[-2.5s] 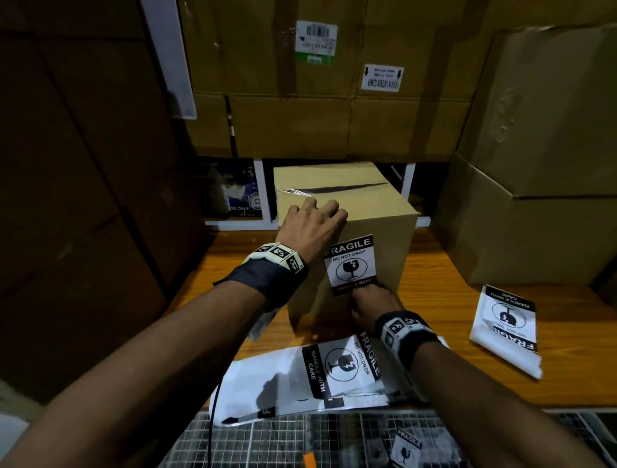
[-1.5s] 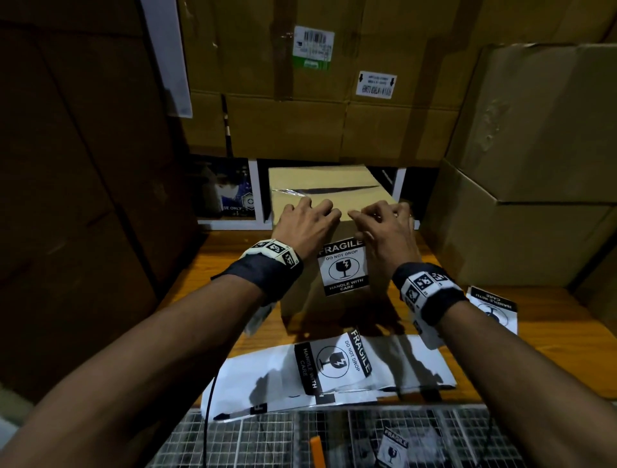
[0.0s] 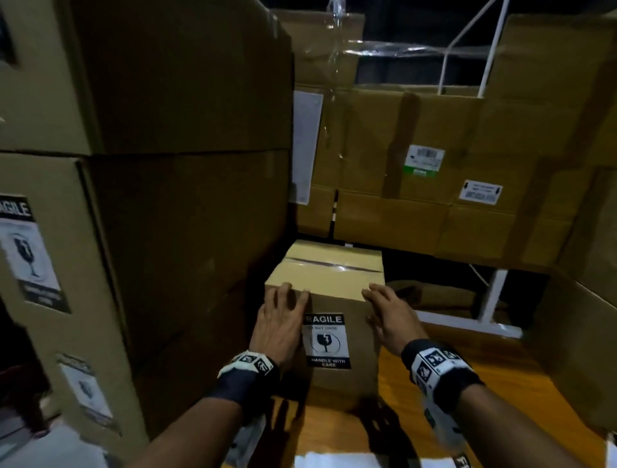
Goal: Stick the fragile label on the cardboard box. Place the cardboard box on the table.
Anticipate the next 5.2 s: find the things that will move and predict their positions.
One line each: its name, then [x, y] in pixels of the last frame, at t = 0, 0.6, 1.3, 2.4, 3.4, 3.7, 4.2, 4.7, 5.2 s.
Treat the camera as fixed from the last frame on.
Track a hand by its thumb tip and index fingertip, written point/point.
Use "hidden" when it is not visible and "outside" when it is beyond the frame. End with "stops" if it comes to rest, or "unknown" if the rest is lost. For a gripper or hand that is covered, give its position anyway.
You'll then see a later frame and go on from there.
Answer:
cardboard box: [330, 318] [323, 306] [322, 307] [308, 294] stops
cardboard box: [593, 232] [593, 232] [593, 232] outside outside outside [587, 300] [507, 370] [489, 351]
fragile label: [327, 341] [314, 329] [313, 323] stops
left hand: [294, 336]/[304, 285] [284, 303]/[294, 273] [289, 314]/[295, 269] outside outside outside [546, 304]/[568, 248] [467, 373]/[469, 336] [446, 358]/[447, 320]
right hand: [371, 318]/[363, 289] [362, 313]/[351, 282] [367, 307]/[365, 277] outside outside outside outside [589, 395]/[580, 354] [558, 373]/[553, 337]

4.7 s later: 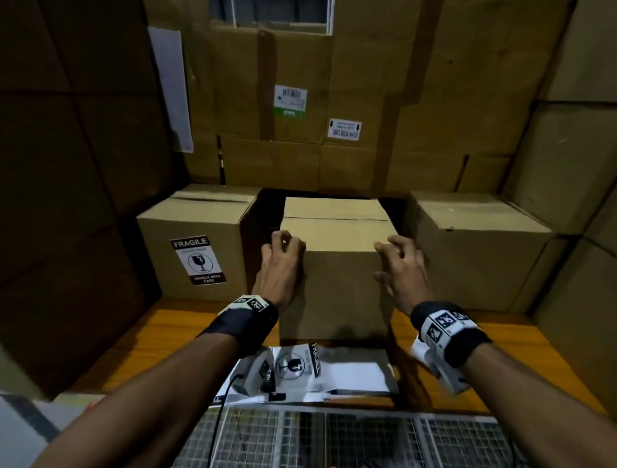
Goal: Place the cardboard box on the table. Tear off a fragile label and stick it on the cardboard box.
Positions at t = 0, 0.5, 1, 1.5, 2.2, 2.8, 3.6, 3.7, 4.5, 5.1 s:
fragile label: [292, 366] [292, 366] [292, 366] [300, 360] [276, 361] [272, 365] [239, 360] [232, 361] [219, 336] [270, 288]
white label backing strip: [318, 374] [318, 374] [318, 374] [286, 380] [291, 374] [290, 375] [293, 373] [291, 372] [274, 375] [294, 371]
left hand: [299, 275]/[299, 247] [294, 270]/[295, 240] [306, 342]/[323, 317] [311, 358]/[297, 375] [266, 357]/[264, 362] [267, 355]/[264, 360] [216, 352]/[214, 358] [206, 351]/[204, 357] [216, 301]/[216, 308] [275, 274]/[277, 292]
right hand: [383, 278]/[380, 249] [373, 268]/[371, 242] [342, 341]/[340, 336] [335, 379]/[332, 373] [324, 372]/[321, 366] [302, 375]/[289, 358] [313, 378]/[303, 367] [314, 378]/[306, 369] [304, 356]/[305, 351] [300, 317]/[298, 315]

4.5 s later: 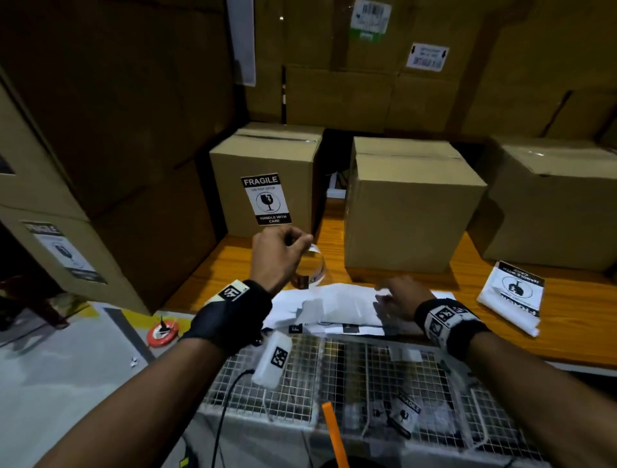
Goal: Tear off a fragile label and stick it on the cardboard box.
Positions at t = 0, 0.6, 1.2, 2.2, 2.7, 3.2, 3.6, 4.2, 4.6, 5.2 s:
fragile label: [308, 267] [368, 221] [398, 252] [417, 216] [417, 218] [421, 217] [417, 213] [421, 212] [417, 212] [417, 215]
white label backing strip: [347, 309] [374, 303] stops
left hand: [310, 233]/[309, 240] [373, 208]/[370, 227] [395, 206]/[398, 225] [412, 207]/[403, 176] [393, 199]/[402, 174] [403, 187]/[406, 175] [403, 186]/[405, 175] [409, 194]/[405, 175] [409, 184]/[405, 174] [410, 182]/[406, 174]
right hand: [378, 294]/[376, 290] [388, 254]/[388, 252] [400, 247]/[401, 244] [423, 212]/[425, 216] [425, 215]/[427, 216] [424, 209]/[450, 181] [412, 201]/[424, 180] [443, 196]/[434, 177] [425, 210]/[424, 200] [416, 254]/[414, 234]

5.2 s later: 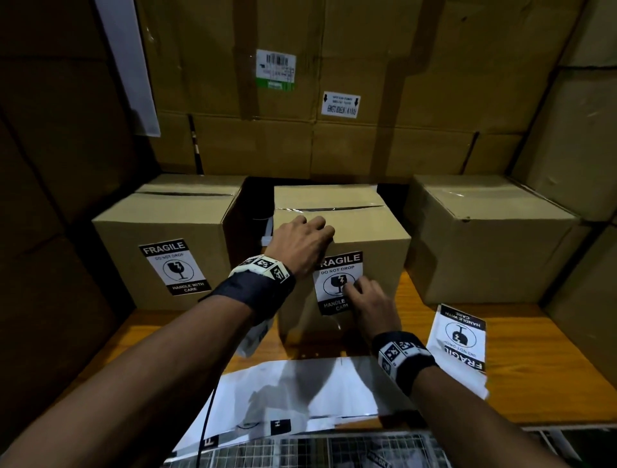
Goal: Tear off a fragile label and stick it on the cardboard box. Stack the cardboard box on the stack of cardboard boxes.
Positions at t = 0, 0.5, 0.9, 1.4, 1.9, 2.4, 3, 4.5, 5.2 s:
cardboard box: [339, 253] [340, 255] [341, 252] [341, 253] [340, 255] [337, 256] [334, 259] [193, 167] [191, 166]
fragile label: [338, 283] [339, 282] [340, 274] [339, 281] [339, 281] [339, 282] [338, 282] [136, 156] [124, 145]
left hand: [330, 242]/[326, 232] [329, 241]/[326, 233] [329, 243]/[326, 234] [327, 242]/[327, 232] [327, 244]/[327, 232] [328, 251]/[328, 231] [297, 266]/[296, 230] [59, 139]/[33, 66] [130, 201]/[109, 149]
right hand: [351, 315]/[346, 294] [335, 306]/[337, 305] [326, 312]/[325, 300] [336, 323]/[333, 323] [355, 272]/[372, 265] [351, 253]/[357, 239] [373, 268]/[379, 230] [172, 121]/[177, 64] [193, 180]/[208, 142]

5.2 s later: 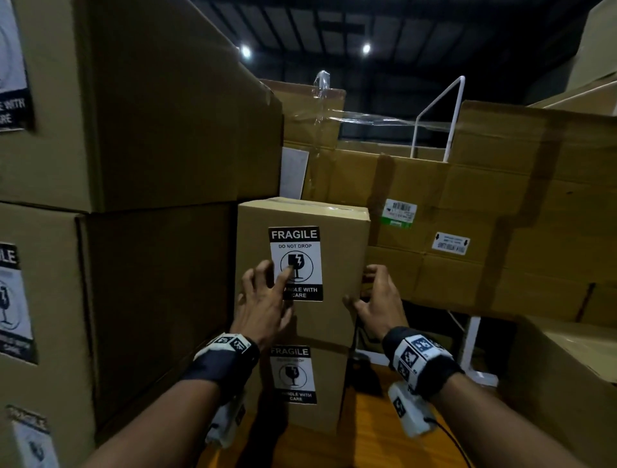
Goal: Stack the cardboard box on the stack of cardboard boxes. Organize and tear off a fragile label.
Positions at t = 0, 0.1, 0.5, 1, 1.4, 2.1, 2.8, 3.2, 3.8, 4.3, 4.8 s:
cardboard box: [569, 381] [569, 381] [569, 381] [569, 381] [569, 381] outside [568, 370] [488, 393] stops
left hand: [291, 309]/[290, 267] [291, 310]/[289, 268] [285, 311]/[286, 267] [387, 354]/[388, 312] [529, 422]/[520, 374] [602, 398]/[599, 370] [549, 387]/[545, 350] [463, 397]/[464, 364] outside/[392, 460] outside outside/[331, 441]
right hand: [345, 299]/[363, 270] [344, 296]/[360, 273] [342, 293]/[355, 274] [435, 319]/[439, 312] outside outside outside [550, 409]/[546, 378] outside/[514, 459] outside outside

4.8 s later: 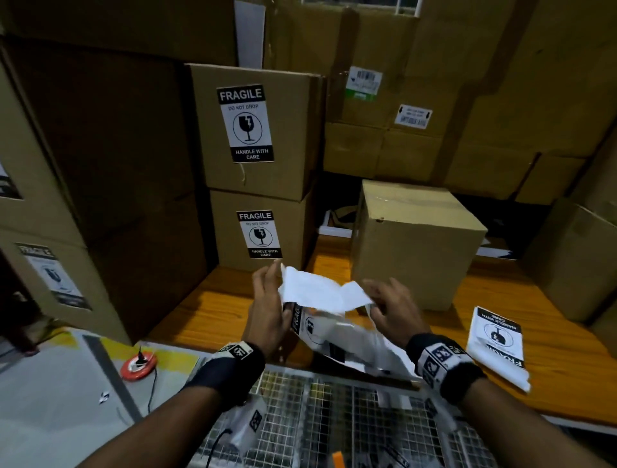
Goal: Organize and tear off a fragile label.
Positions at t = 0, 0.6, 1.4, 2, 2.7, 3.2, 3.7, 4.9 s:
fragile label: [310, 326] [323, 320] [356, 282] [387, 319] [378, 343] [378, 355] [367, 343] [323, 320]
white label backing strip: [342, 323] [360, 321] [383, 342] [398, 361] [387, 361] [385, 361] [381, 360] [371, 353]
left hand: [282, 312]/[279, 263] [302, 287]/[300, 275] [349, 326]/[343, 294] [351, 341]/[364, 324] [373, 331]/[395, 317] [394, 330]/[378, 334] [376, 341]/[375, 333] [303, 311]/[303, 311]
right hand: [373, 305]/[366, 285] [391, 298]/[384, 279] [391, 294]/[389, 294] [436, 339]/[431, 332] [398, 352]/[392, 349] [405, 346]/[397, 343] [400, 357]/[385, 326] [403, 354]/[386, 330]

